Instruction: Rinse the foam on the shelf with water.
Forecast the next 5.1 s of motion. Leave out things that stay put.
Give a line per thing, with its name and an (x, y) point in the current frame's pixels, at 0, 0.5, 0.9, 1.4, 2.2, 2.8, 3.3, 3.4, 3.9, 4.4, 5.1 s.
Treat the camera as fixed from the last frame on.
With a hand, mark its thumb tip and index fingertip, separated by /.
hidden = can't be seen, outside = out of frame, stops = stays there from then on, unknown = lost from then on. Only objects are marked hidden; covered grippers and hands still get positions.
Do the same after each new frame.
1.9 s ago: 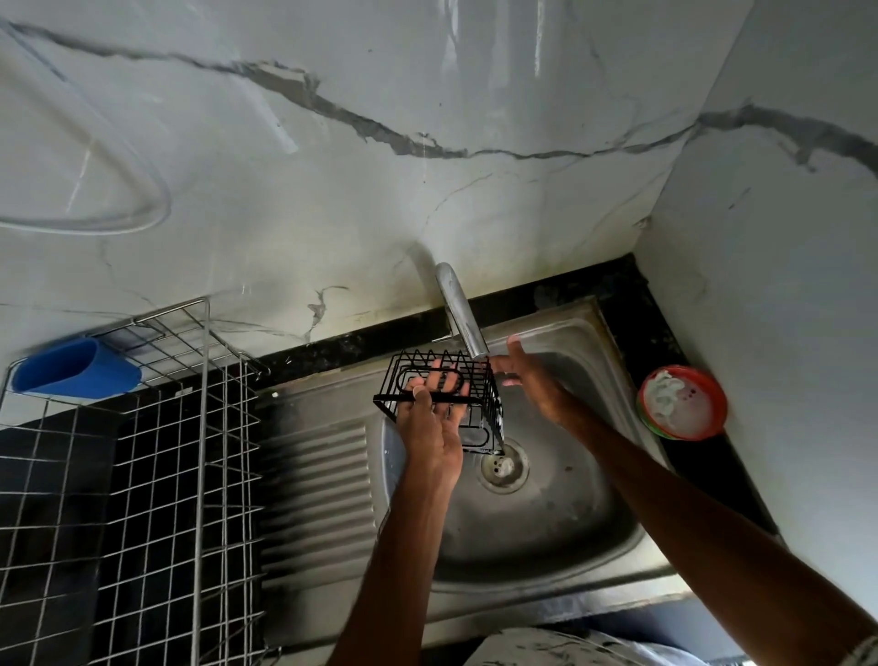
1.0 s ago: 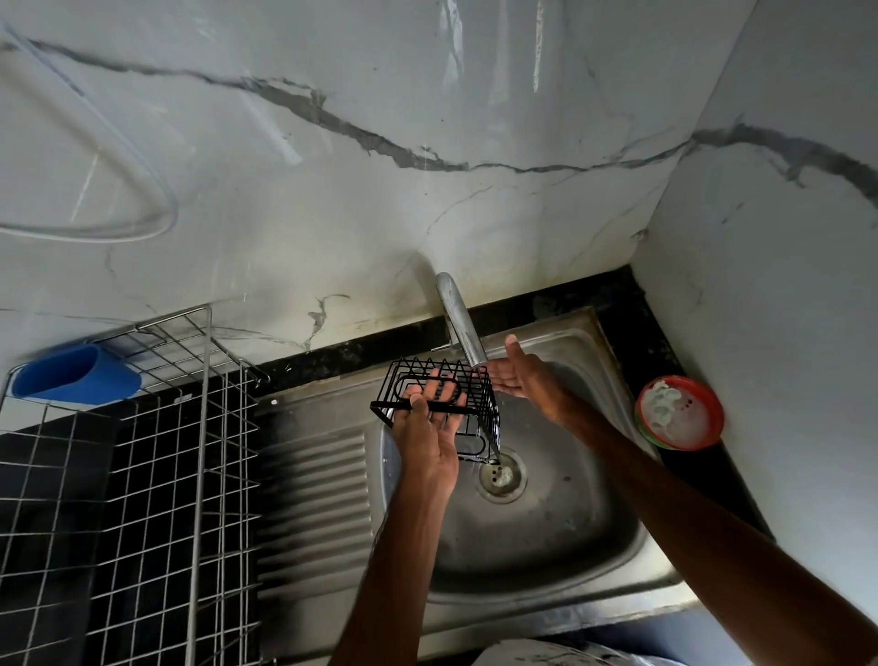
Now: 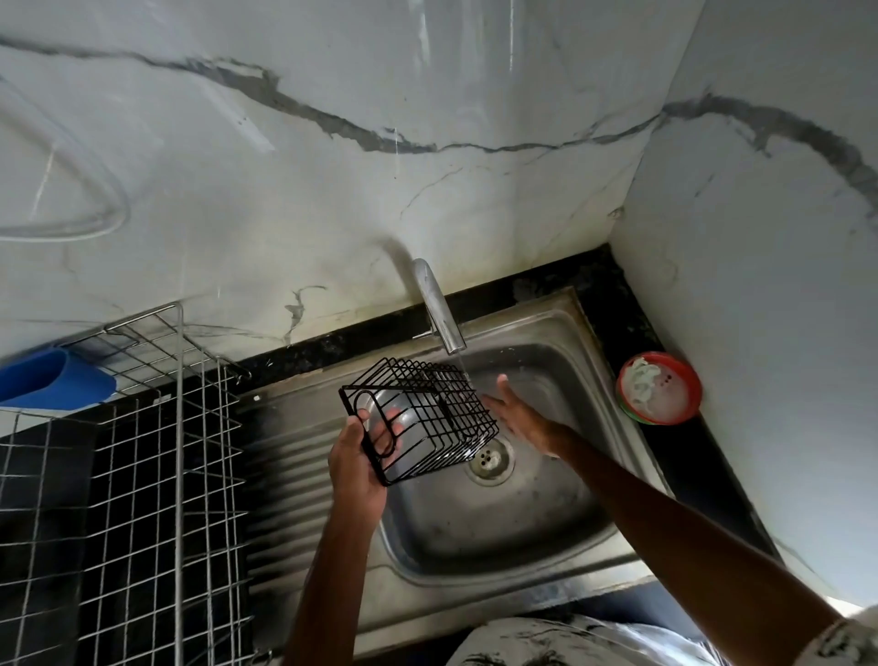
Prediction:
black wire shelf basket: (420, 417) (427, 416) (431, 418) (429, 412) (424, 411) (451, 421) (447, 417) (453, 413) (451, 400) (439, 405) (424, 398)
left hand: (361, 417)/(371, 417) (366, 407)/(379, 409) (377, 409)/(387, 412) (364, 412)/(370, 418) (367, 413)/(375, 414) (403, 386)/(417, 420) (426, 372)/(429, 401) (436, 376)/(431, 386) (466, 381)/(409, 374) (436, 385)/(399, 379) (451, 363)/(385, 359)
right hand: (498, 377)/(482, 391) (423, 394)/(429, 362) (462, 387)/(478, 380) (421, 380)/(422, 358) (473, 442)/(479, 411) (451, 414)/(461, 363) (440, 417)/(465, 402) (444, 411)/(480, 398) (444, 393)/(479, 395) (427, 385)/(429, 342) (467, 375)/(459, 369)

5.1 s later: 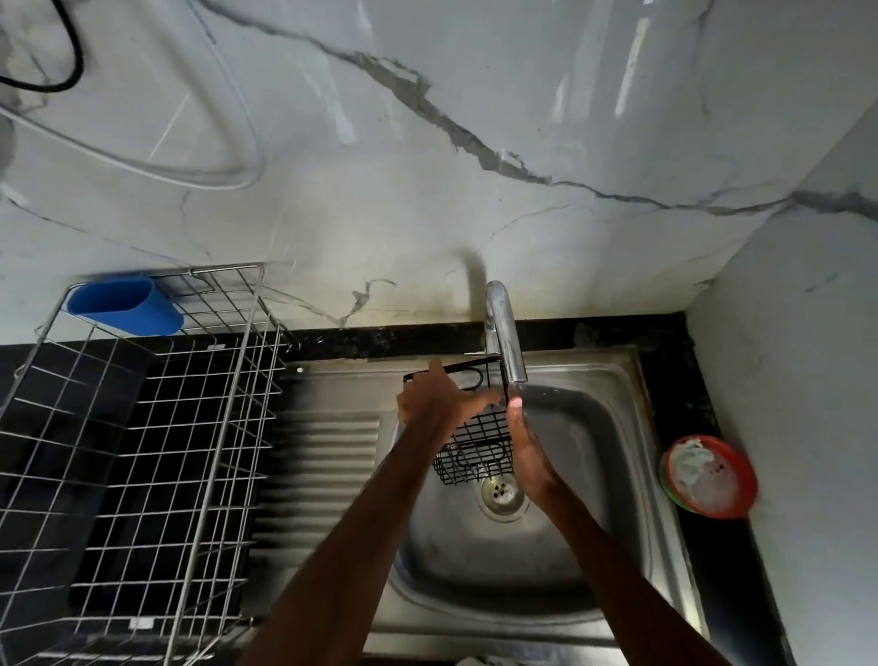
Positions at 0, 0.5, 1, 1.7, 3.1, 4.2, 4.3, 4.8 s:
black wire shelf basket: (466, 417) (460, 416) (468, 410) (458, 407) (450, 433) (478, 453) (477, 453) (468, 465)
left hand: (503, 392)/(436, 369) (494, 398)/(428, 361) (493, 403)/(431, 369) (481, 388)/(424, 370) (385, 404)/(380, 422) (508, 405)/(460, 404) (513, 419)/(461, 407) (489, 418)/(439, 432)
right hand: (516, 408)/(506, 398) (511, 382)/(496, 391) (527, 383)/(504, 393) (480, 403)/(486, 387) (511, 422)/(513, 423) (504, 419)/(529, 388) (495, 420)/(527, 388) (476, 410)/(481, 380)

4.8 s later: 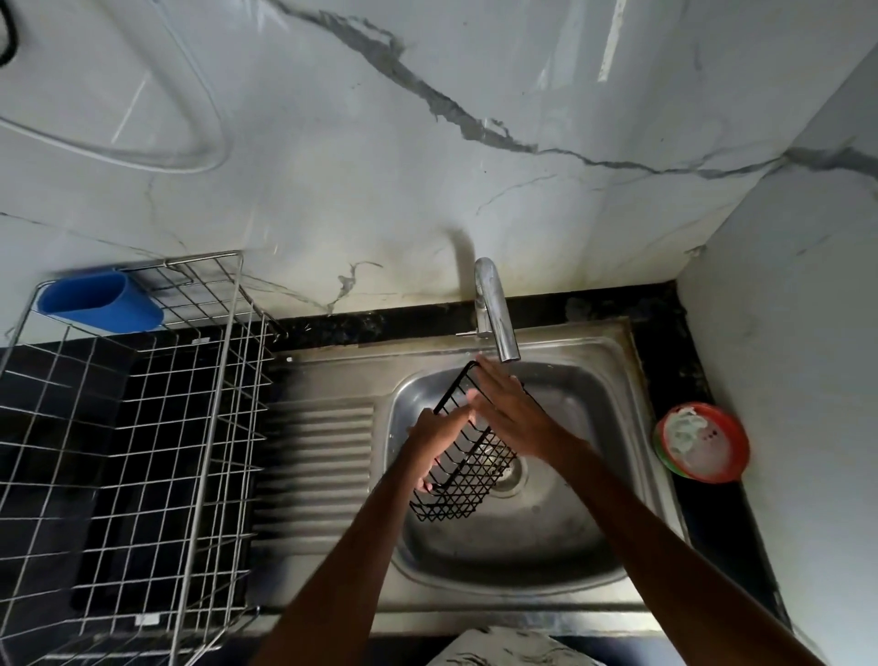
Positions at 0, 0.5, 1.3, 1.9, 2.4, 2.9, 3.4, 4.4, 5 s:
black wire shelf basket: (465, 445) (461, 437) (455, 429) (451, 432) (454, 431) (461, 425) (459, 419) stops
left hand: (484, 398)/(434, 414) (463, 397)/(420, 412) (457, 384)/(414, 401) (456, 391)/(413, 402) (453, 391)/(416, 400) (439, 403)/(425, 415) (427, 399)/(436, 428) (460, 415)/(440, 414) (448, 420)/(439, 425)
right hand: (470, 391)/(474, 360) (483, 394)/(486, 357) (465, 385)/(478, 349) (462, 375)/(467, 350) (488, 360)/(485, 382) (510, 352)/(496, 370) (471, 384)/(472, 383) (491, 416)/(486, 406) (470, 352)/(468, 341)

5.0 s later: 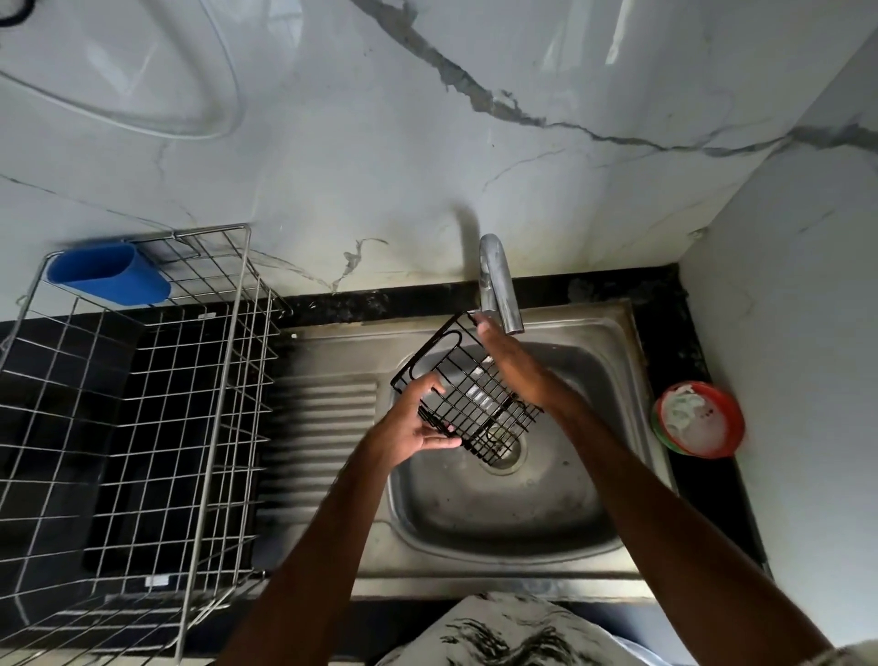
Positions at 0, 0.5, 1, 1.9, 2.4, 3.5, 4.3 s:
black wire shelf basket: (466, 390) (458, 384) (462, 386) (479, 368) (483, 373) (462, 409) (481, 393)
left hand: (451, 393)/(443, 398) (448, 394)/(439, 401) (446, 392)/(440, 403) (448, 371)/(473, 385) (450, 361)/(475, 369) (417, 437)/(425, 375) (440, 368)/(413, 379)
right hand: (474, 325)/(472, 316) (491, 330)/(487, 335) (481, 320)/(482, 326) (447, 376)/(457, 329) (442, 360)/(448, 319) (506, 382)/(513, 396) (557, 409)/(555, 419)

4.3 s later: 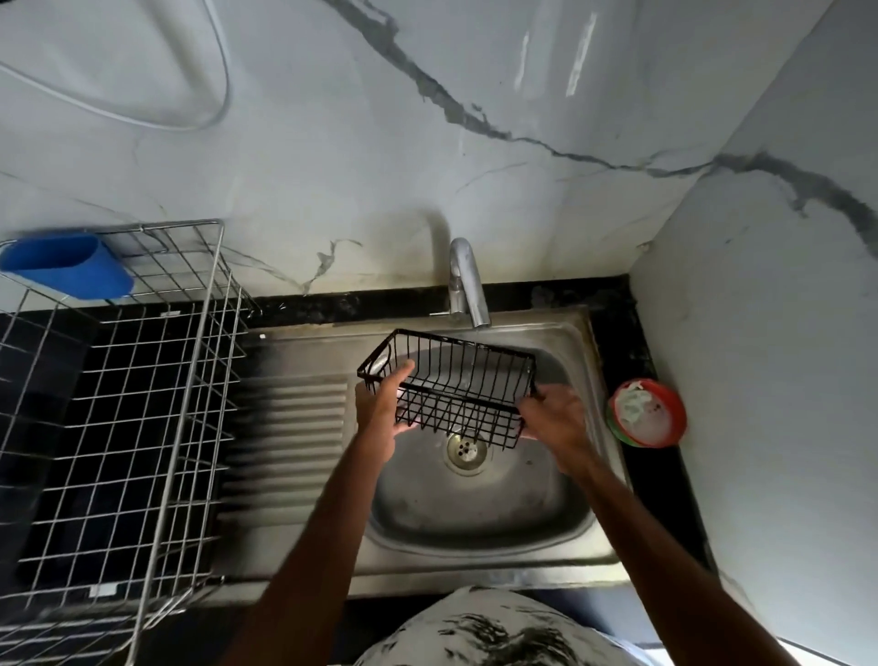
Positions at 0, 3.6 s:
black wire shelf basket: (450, 387) (437, 402)
left hand: (411, 362)/(384, 376) (429, 339)/(431, 344)
right hand: (521, 402)/(519, 411) (469, 373)/(471, 366)

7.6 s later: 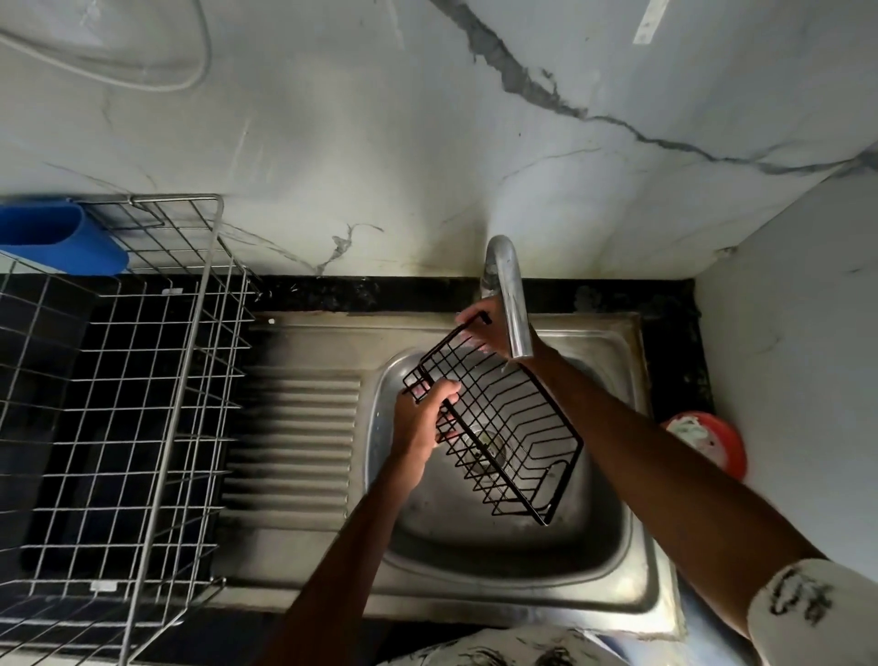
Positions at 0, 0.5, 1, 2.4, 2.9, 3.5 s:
black wire shelf basket: (494, 419) (496, 428) (468, 402) (434, 392) (420, 392) (449, 408)
left hand: (458, 385)/(455, 393) (468, 390)/(461, 400) (447, 387)/(416, 372) (409, 401)/(388, 401) (398, 407)/(386, 400) (415, 423)/(395, 403)
right hand: (491, 304)/(465, 327) (497, 385)/(494, 381) (480, 380)/(482, 376) (492, 374)/(488, 382) (488, 418)/(486, 416) (491, 381)/(492, 382)

